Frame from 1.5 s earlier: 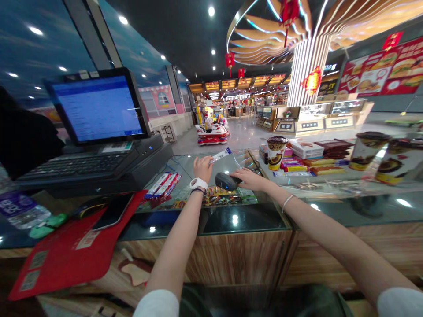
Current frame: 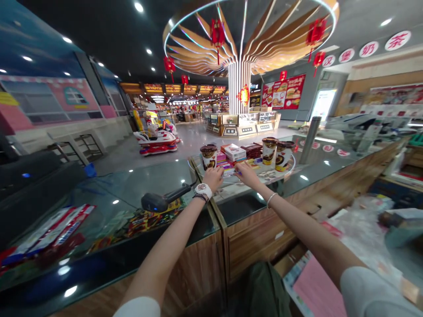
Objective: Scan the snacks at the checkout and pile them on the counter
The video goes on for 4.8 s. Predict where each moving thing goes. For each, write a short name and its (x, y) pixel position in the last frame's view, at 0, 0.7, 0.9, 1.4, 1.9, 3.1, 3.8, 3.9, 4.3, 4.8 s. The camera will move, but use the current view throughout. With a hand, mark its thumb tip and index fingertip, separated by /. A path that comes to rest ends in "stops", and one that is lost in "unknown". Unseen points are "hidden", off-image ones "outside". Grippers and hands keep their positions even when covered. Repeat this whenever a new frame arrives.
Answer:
white and blue snack bar: (229, 172) (226, 175) (226, 177) (221, 181) (220, 188) stops
left hand: (221, 178)/(224, 176) (221, 179)/(224, 181) (221, 180)/(224, 179) (210, 185)/(214, 182) (200, 196)/(204, 192) (226, 187)/(223, 183) (216, 187)/(215, 179) (208, 188)/(207, 178) (155, 205)/(156, 194) (80, 231)/(81, 219)
right hand: (235, 173)/(234, 173) (235, 176)/(231, 175) (235, 177)/(231, 176) (232, 179)/(227, 174) (228, 186)/(225, 182) (232, 187)/(234, 178) (226, 188)/(223, 176) (217, 188)/(215, 176) (168, 206)/(162, 190) (103, 231)/(86, 219)

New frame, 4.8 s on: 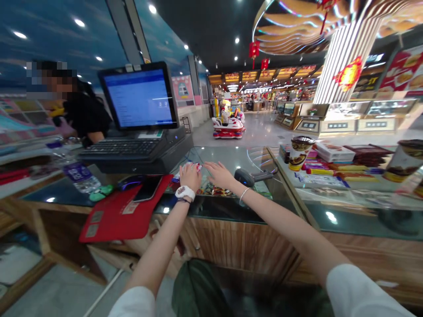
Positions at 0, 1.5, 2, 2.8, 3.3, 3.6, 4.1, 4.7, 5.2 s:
black handheld barcode scanner: (250, 178) (250, 178) (250, 178) (250, 178) (250, 178) (250, 178) (250, 178) (248, 177) (264, 154)
white and blue snack bar: hidden (186, 172) (206, 166) (253, 157) (252, 156) (254, 158) (252, 158) (243, 155) (238, 152)
left hand: (198, 173)/(198, 166) (192, 180)/(193, 175) (203, 171)/(204, 167) (245, 162)/(249, 155) (242, 160)/(246, 156) (244, 161)/(249, 158) (241, 161)/(246, 158) (234, 158)/(237, 157) (231, 157)/(232, 156)
right hand: (209, 177)/(202, 167) (201, 173)/(196, 173) (212, 164)/(211, 164) (255, 159)/(253, 155) (257, 161)/(254, 155) (257, 162)/(254, 156) (260, 161)/(257, 154) (258, 181)/(246, 173) (262, 163)/(260, 156)

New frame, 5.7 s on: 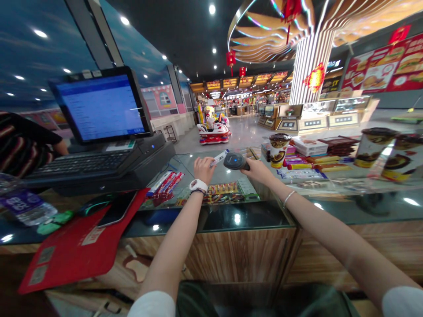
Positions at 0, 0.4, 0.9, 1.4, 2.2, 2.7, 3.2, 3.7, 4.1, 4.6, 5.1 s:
black handheld barcode scanner: (239, 163) (238, 163) (237, 164) (234, 168) (228, 182) (230, 180) stops
white and blue snack bar: (219, 158) (219, 158) (218, 159) (218, 158) (223, 155) (252, 153) (306, 157) (315, 158) (312, 165) stops
left hand: (214, 164)/(215, 162) (213, 165)/(214, 162) (212, 165)/(214, 163) (212, 165)/(213, 162) (213, 163)/(216, 159) (238, 161)/(241, 159) (280, 166)/(284, 163) (291, 167)/(295, 164) (289, 169)/(290, 167) (295, 174)/(297, 173) (295, 177)/(297, 174)
right hand: (242, 170)/(242, 166) (241, 171)/(242, 167) (241, 171)/(241, 168) (239, 176)/(235, 167) (237, 186)/(225, 175) (257, 163)/(253, 147) (297, 164)/(291, 158) (316, 165)/(311, 161) (313, 175)/(308, 167) (313, 175)/(307, 171) (314, 175)/(309, 172)

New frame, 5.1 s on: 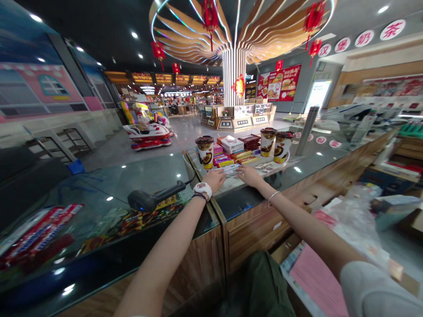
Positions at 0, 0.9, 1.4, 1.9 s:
white and blue snack bar: (231, 171) (219, 183) stops
left hand: (225, 179)/(226, 176) (208, 183)/(208, 168) (155, 207)/(150, 187) (79, 226)/(75, 211)
right hand: (238, 174)/(235, 172) (222, 181)/(216, 165) (170, 203)/(160, 183) (107, 230)/(84, 214)

